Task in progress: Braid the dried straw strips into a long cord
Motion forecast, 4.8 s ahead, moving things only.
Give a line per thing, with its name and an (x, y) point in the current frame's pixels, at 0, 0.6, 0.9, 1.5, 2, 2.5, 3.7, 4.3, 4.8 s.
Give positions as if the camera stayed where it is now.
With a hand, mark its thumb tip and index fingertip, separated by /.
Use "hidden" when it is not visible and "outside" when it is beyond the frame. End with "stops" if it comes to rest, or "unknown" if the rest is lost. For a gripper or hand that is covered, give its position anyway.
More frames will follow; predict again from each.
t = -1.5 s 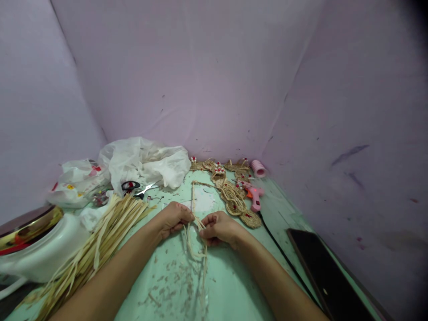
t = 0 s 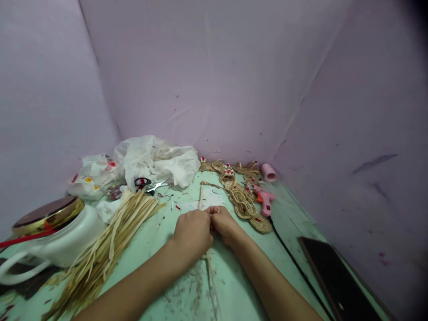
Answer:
braided straw cord: (201, 205) (202, 219) stops
dried straw strip: hidden hidden hidden hidden hidden hidden hidden (139, 216) (171, 261)
left hand: (207, 230)/(207, 230) (201, 219)/(199, 220) (200, 220)/(196, 219) (202, 219)/(195, 216) (204, 217)/(197, 217) (201, 220)/(196, 221) (154, 209)/(156, 208) (152, 178)/(150, 179) (194, 226)/(193, 225)
right hand: (203, 219)/(205, 218) (202, 219)/(203, 219) (208, 220)/(208, 223) (205, 228)/(203, 231) (227, 214)/(227, 216) (204, 219)/(206, 221) (200, 219)/(207, 223) stops

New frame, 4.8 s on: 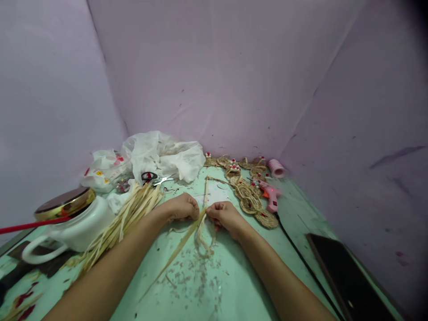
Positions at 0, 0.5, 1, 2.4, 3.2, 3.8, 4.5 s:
dried straw strip: (177, 251) (179, 249) (175, 250) (201, 266) (210, 267) (214, 267) (218, 266)
left hand: (199, 218)/(198, 218) (201, 211)/(202, 211) (203, 213)/(201, 213) (206, 214)/(204, 215) (210, 214)/(202, 211) stops
right hand: (205, 211)/(212, 216) (206, 211)/(213, 215) (206, 210)/(211, 214) (207, 212)/(210, 213) (208, 214)/(209, 213) (209, 214)/(210, 212) (211, 219)/(212, 214)

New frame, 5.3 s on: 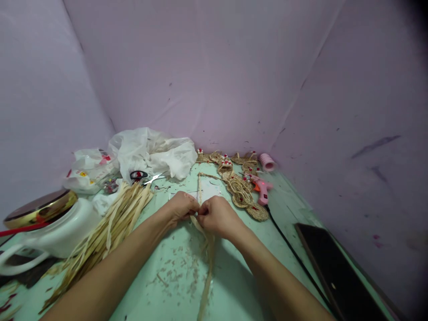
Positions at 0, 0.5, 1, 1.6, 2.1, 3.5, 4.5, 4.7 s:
dried straw strip: (211, 266) (216, 264) (202, 261) (215, 256) (218, 256) (218, 257) (187, 263) (186, 262)
left hand: (201, 211)/(192, 209) (198, 210)/(196, 211) (198, 211)/(195, 212) (198, 213)/(194, 213) (198, 212)/(194, 212) (200, 213)/(199, 217) (198, 212)/(192, 212) (197, 212)/(194, 213)
right hand: (204, 221)/(200, 225) (204, 205)/(200, 205) (203, 223)/(204, 224) (212, 240)/(206, 232) (204, 228)/(205, 221) (198, 212)/(200, 213) (204, 210)/(205, 210) (202, 209)/(199, 210)

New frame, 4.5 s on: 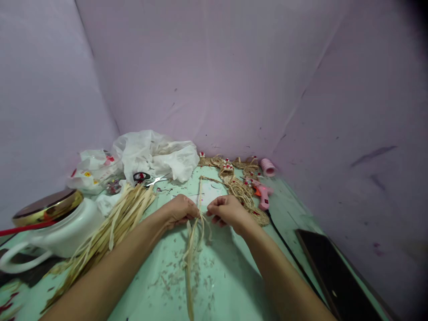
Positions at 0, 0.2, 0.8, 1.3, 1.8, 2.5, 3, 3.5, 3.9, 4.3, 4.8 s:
dried straw strip: hidden hidden hidden hidden hidden hidden (132, 226) (158, 240) (163, 234) (163, 239) (169, 244)
left hand: (200, 215)/(194, 215) (200, 215)/(196, 216) (199, 216)/(198, 218) (198, 216)/(196, 216) (196, 217)/(198, 218) (169, 204)/(168, 206) (145, 197)/(143, 195) (178, 221)/(176, 221) (191, 215)/(190, 221) (191, 218)/(193, 220) (198, 220)/(196, 222)
right hand: (206, 213)/(207, 213) (204, 212)/(201, 212) (200, 214)/(203, 218) (204, 211)/(202, 215) (198, 214)/(204, 217) (199, 216)/(201, 217) stops

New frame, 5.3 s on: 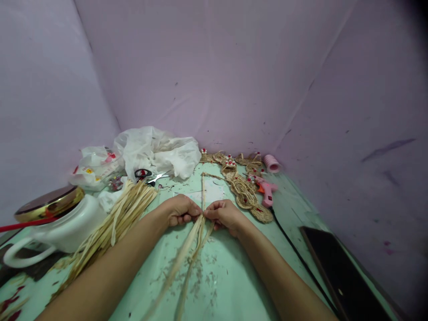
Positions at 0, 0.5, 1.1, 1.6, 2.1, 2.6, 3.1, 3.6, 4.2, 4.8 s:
dried straw strip: (190, 266) (189, 265) (190, 265) (211, 261) (214, 257) (222, 265) (209, 264) (212, 264) (203, 262) (194, 260)
dried straw strip: (179, 261) (234, 259) (243, 256) (228, 259) (224, 264) (218, 269) (227, 268) (225, 268) (228, 270) (227, 265)
left hand: (201, 214)/(200, 215) (208, 212)/(201, 212) (213, 210)/(206, 213) (208, 213)/(201, 214) (206, 217)/(202, 220) (206, 214)/(203, 215) (209, 215)/(205, 217) (208, 214)/(203, 217) (210, 216)/(204, 218) (208, 218)/(200, 219)
right hand: (203, 213)/(207, 215) (203, 212)/(208, 212) (204, 208)/(208, 210) (206, 215)/(211, 217) (209, 218)/(211, 218) (212, 219)/(212, 223) (212, 221)/(213, 225) (213, 223)/(211, 228) (217, 217)/(213, 210) (209, 219)/(208, 222)

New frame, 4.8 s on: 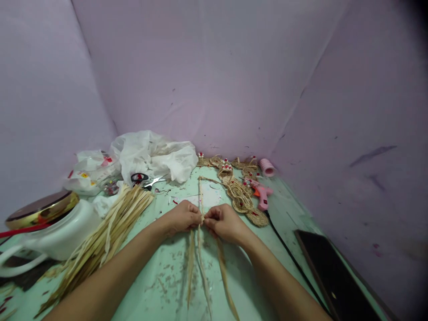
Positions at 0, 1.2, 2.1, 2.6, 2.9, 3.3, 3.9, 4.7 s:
right hand: (205, 224)/(204, 226) (200, 219)/(204, 222) (206, 224)/(205, 228) (204, 235)/(206, 241) (200, 225)/(198, 223) (200, 225)/(203, 226) (201, 226)/(205, 226) (205, 229)/(202, 228)

